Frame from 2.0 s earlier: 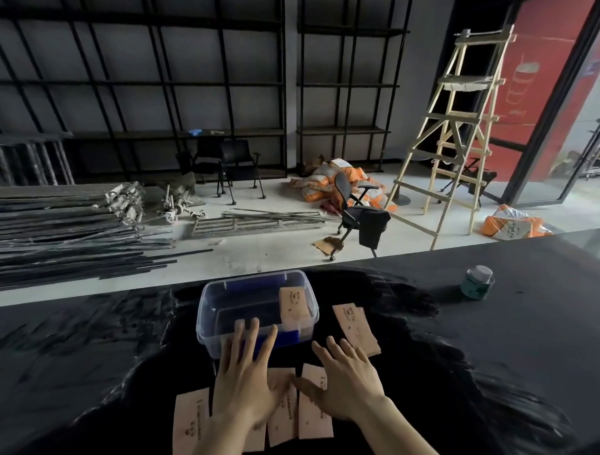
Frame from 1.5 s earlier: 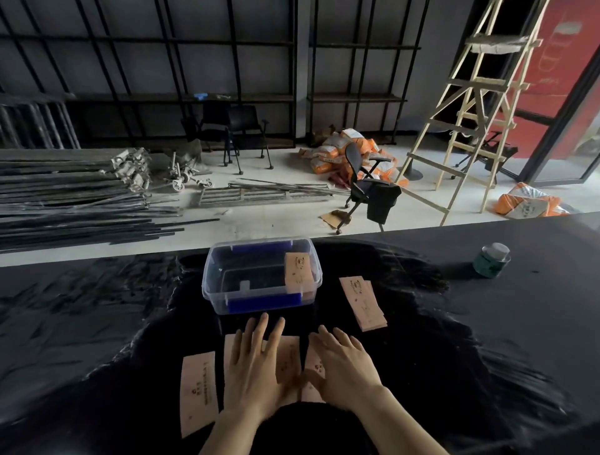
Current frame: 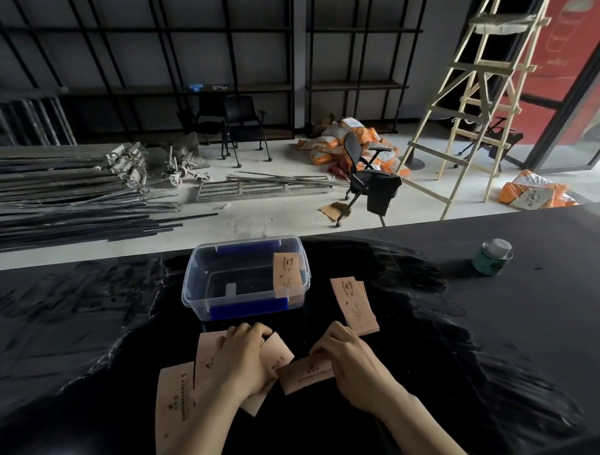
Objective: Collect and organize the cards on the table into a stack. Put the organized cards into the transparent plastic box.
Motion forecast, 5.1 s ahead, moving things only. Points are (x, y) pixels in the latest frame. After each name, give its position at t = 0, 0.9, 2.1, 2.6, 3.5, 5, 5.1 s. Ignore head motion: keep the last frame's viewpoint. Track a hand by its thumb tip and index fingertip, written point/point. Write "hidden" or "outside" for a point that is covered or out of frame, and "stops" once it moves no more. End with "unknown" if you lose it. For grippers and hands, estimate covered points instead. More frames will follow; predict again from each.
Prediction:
stack of tan paper cards: (306, 373) (270, 361) (249, 362) (212, 375) (339, 305) (272, 323) (268, 326)
tan paper card: (174, 403) (174, 403) (174, 403) (166, 375) hidden hidden hidden
pair of tan paper cards: (271, 359) (231, 349) hidden hidden hidden hidden hidden
left hand: (275, 368)/(275, 331) (232, 368)/(232, 334) (221, 354)/(240, 341) (179, 382)/(160, 352) (332, 321)/(324, 312) (274, 359)/(276, 323) (272, 360)/(266, 320)
right hand: (334, 361)/(310, 350) (296, 359)/(289, 349) (272, 361)/(267, 339) (242, 374)/(235, 352) (338, 325)/(344, 312) (289, 350)/(280, 319) (281, 351)/(272, 321)

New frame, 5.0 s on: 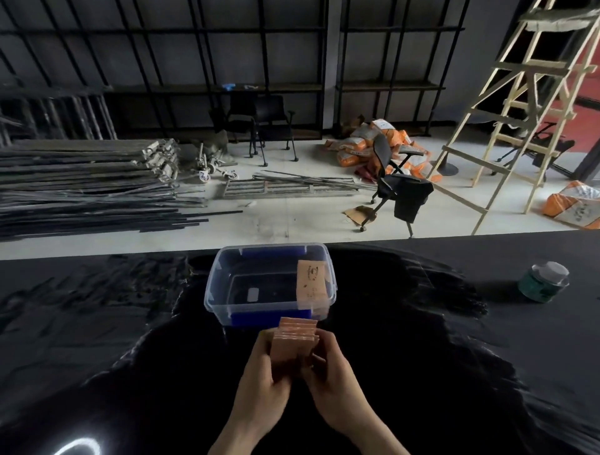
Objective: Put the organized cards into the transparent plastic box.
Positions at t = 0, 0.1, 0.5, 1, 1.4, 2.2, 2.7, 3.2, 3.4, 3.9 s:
stack of tan paper cards: (294, 341) (292, 344) (295, 348) (291, 342) (297, 352) (271, 362) (271, 364) (272, 364) (270, 340) (251, 322)
left hand: (294, 376)/(298, 339) (291, 377)/(287, 334) (262, 324)/(277, 332) (279, 316)/(310, 336) (288, 397)/(284, 350) (236, 336)/(250, 330) (236, 343)/(252, 339) (263, 379)/(280, 341) (270, 358)/(260, 332) (251, 324)/(248, 317)

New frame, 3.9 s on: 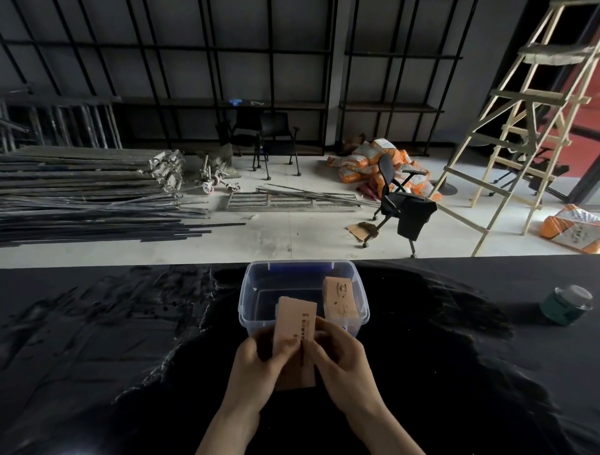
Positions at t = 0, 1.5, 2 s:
stack of tan paper cards: (295, 340) (304, 332) (309, 332)
left hand: (296, 342)/(291, 334) (308, 328)/(279, 322) (313, 324)/(299, 331)
right hand: (307, 341)/(308, 320) (374, 348)/(389, 318) (379, 347)/(388, 319)

